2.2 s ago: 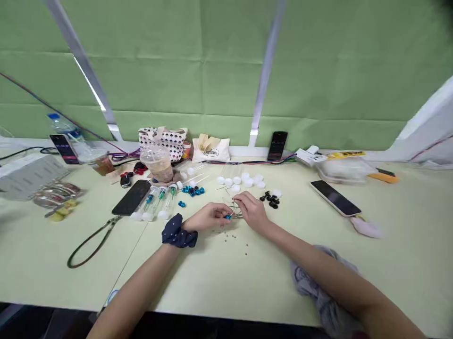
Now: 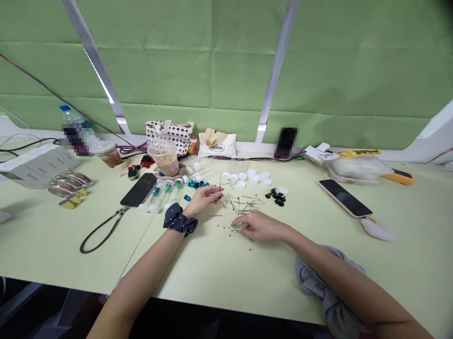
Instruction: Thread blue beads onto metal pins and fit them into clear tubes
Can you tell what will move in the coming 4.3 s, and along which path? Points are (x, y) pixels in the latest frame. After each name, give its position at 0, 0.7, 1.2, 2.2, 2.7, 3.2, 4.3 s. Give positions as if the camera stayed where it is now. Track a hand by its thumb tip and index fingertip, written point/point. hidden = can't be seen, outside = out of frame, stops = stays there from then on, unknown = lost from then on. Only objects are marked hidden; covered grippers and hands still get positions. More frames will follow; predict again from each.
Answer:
blue bead: (219, 198) (219, 197) (219, 197) (220, 197) (222, 195) (228, 201) (231, 203)
thin metal pin: (220, 185) (220, 184) (221, 184) (221, 184) (223, 186) (231, 191) (232, 191)
left hand: (223, 194)/(224, 191) (223, 194)/(225, 191) (224, 195)/(225, 192) (224, 195)/(225, 192) (225, 199)/(227, 191) (229, 206)/(232, 198) (234, 210)/(232, 201)

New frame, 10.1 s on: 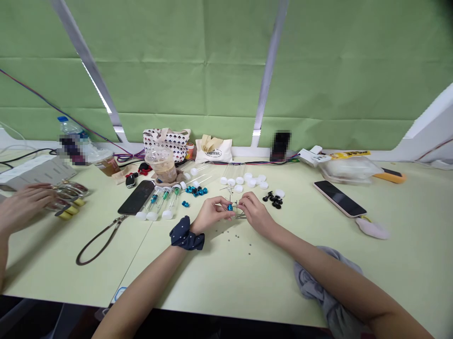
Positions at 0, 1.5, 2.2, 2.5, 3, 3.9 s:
blue bead: (230, 207) (217, 195) (217, 196) (218, 197) (229, 203) (233, 207)
thin metal pin: (230, 197) (223, 189) (223, 189) (224, 189) hidden hidden
black bead: hidden hidden hidden (264, 198) (239, 204) (239, 207)
left hand: (235, 215)/(231, 207) (220, 197)/(221, 193) (217, 196)/(218, 192) (217, 196)/(218, 193) (226, 203)/(226, 201) (230, 209)/(229, 205)
right hand: (242, 206)/(239, 208) (237, 221)/(239, 224) (264, 196)/(266, 194) (266, 197)/(266, 200) (240, 206)/(242, 205) (238, 215)/(239, 206)

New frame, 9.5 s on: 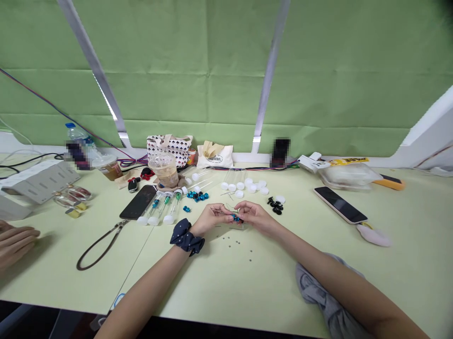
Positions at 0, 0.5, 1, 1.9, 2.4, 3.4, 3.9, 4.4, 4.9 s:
right hand: (241, 214)/(237, 209) (240, 215)/(237, 210) (241, 214)/(237, 210) (239, 214)/(238, 218) (238, 215)/(237, 214) (239, 213)/(241, 218) stops

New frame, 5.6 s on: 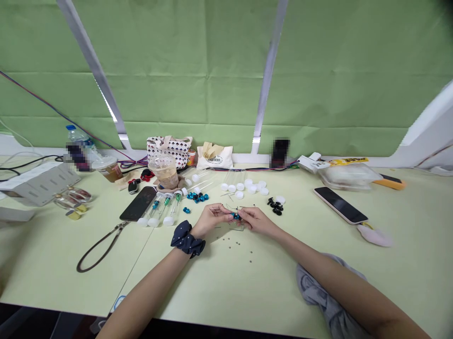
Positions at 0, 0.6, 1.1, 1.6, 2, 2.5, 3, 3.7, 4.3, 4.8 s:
blue bead: (236, 217) (237, 217) (234, 216) (241, 219) (242, 219) (243, 219) (245, 219) (253, 206) stops
black bead: (239, 218) (240, 218) (242, 219) (245, 220) hidden hidden hidden hidden hidden (256, 206)
clear tube: hidden hidden hidden (209, 185) (209, 185) (209, 185) (209, 185) (214, 183) (220, 192) (230, 205)
left hand: (232, 218)/(230, 216) (232, 218)/(230, 216) (232, 217)/(229, 215) (241, 222)/(237, 222) (243, 222)/(242, 224) (243, 222)/(242, 223) (238, 220)/(239, 211) (210, 188)/(205, 183) (218, 201)/(219, 195) (223, 209)/(226, 202)
right hand: (239, 213)/(240, 221) (239, 212)/(239, 221) (238, 215)/(240, 225) (241, 211)/(236, 210) (238, 217)/(234, 213) (238, 215)/(233, 213) (241, 208)/(238, 207) (251, 196)/(250, 200) (250, 197)/(251, 199) (245, 205)/(244, 204)

